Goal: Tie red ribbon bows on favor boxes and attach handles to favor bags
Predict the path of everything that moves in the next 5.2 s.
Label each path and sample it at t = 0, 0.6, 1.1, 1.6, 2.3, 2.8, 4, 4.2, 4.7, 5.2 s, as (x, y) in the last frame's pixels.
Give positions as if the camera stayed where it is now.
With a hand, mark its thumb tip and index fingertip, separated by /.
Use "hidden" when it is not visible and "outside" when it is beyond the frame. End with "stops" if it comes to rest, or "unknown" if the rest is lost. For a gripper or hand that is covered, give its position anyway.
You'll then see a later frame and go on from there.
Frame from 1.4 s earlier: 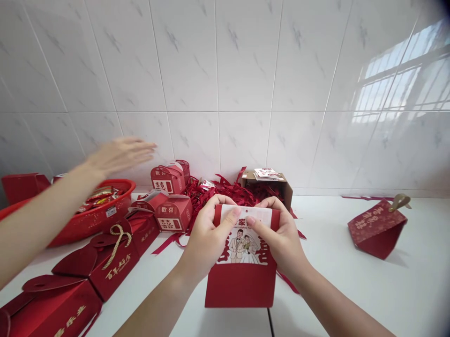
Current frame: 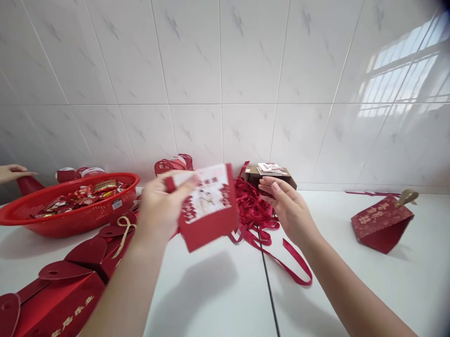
red favor box with wedding couple card: (207, 206) (206, 208) (205, 210) (227, 226) (257, 250) (268, 256) (251, 228) (259, 230) (287, 245) (277, 247)
short red ribbon handle: hidden hidden (263, 219) (271, 219) (275, 237) (276, 220) (284, 222) (314, 216) (339, 226) (362, 242)
right hand: (268, 189)/(262, 185) (220, 232)/(221, 227) (260, 208)/(257, 211) (273, 215)/(273, 217) (278, 230)/(273, 236) (278, 222)/(290, 219) (298, 226)/(295, 214) (340, 208)/(350, 196) (348, 208)/(382, 182) (363, 243)/(383, 228)

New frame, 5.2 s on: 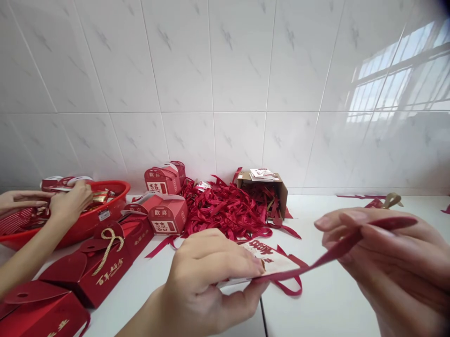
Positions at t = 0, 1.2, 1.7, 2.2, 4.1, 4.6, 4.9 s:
red favor box with wedding couple card: (257, 260) (247, 251) (248, 253) (251, 257) (325, 215) (328, 209) (328, 209)
short red ribbon handle: (334, 253) (298, 289) (292, 290) (302, 309) (328, 183) (333, 186) (333, 186)
left hand: (265, 278)/(271, 279) (254, 264)/(252, 263) (255, 261)/(250, 262) (259, 274)/(263, 264) (194, 197)/(180, 172) (216, 195)/(205, 186) (206, 185)/(201, 181)
right hand: (338, 253)/(349, 239) (279, 275)/(268, 278) (268, 282)/(259, 277) (275, 277)/(268, 299) (331, 195)/(335, 193) (265, 203)/(264, 197) (217, 192)/(218, 186)

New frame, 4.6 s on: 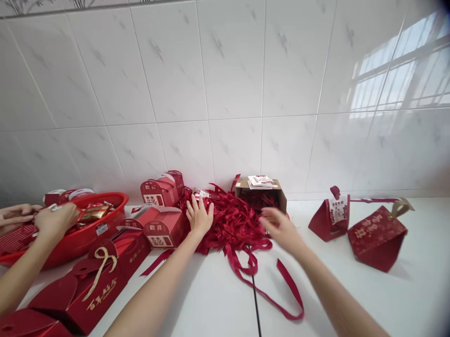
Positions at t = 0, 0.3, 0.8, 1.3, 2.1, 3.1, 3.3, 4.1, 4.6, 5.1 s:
pile of red ribbons: (226, 221) (220, 218) (215, 230) (226, 270) (248, 333) (302, 320) (317, 309) (335, 327) (331, 300) (350, 276)
small red gable box with white handle: (165, 228) (165, 228) (165, 228) (165, 228) (165, 228) (165, 228) (173, 277) (169, 242) stops
left hand: (213, 205)/(202, 196) (204, 194)/(199, 190) (204, 208)/(199, 205) (210, 230)/(205, 225) (222, 261)/(215, 246) (212, 277)/(210, 253) (182, 285)/(156, 253) (235, 296)/(235, 274) (247, 238)/(245, 236) (209, 123)/(211, 116)
right hand: (262, 216)/(262, 209) (214, 202)/(216, 196) (211, 210)/(216, 208) (220, 235)/(223, 230) (235, 267)/(238, 260) (295, 268)/(291, 258) (312, 264)/(306, 253) (328, 240)/(321, 229) (342, 279)/(329, 265) (399, 267)/(362, 239)

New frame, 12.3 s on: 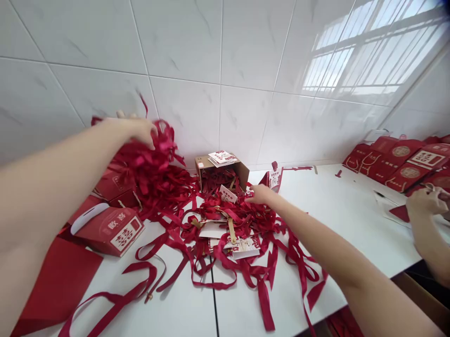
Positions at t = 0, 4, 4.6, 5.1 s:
pile of red ribbons: (183, 201) (216, 223) (202, 225) (204, 228)
left hand: (175, 152)/(166, 137) (193, 179)/(197, 185) (207, 157)/(208, 162) (200, 157)/(211, 155)
right hand: (247, 195)/(249, 192) (275, 107)/(270, 114) (242, 148)/(240, 153) (210, 166)/(221, 165)

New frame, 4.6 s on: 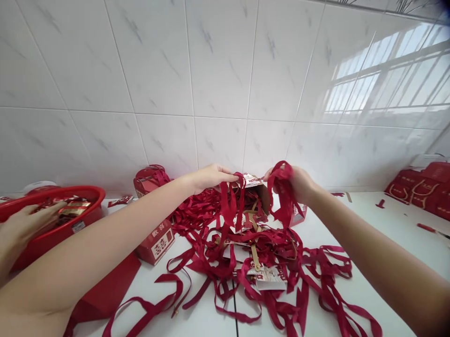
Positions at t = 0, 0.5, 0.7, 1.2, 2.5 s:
left hand: (242, 180)/(242, 183) (237, 179)/(245, 178) (241, 184)/(245, 182) (211, 171)/(220, 175) (217, 175)/(209, 181)
right hand: (271, 173)/(270, 177) (244, 187)/(253, 187) (240, 191)/(252, 194) (276, 180)/(278, 183) (265, 204)/(266, 209)

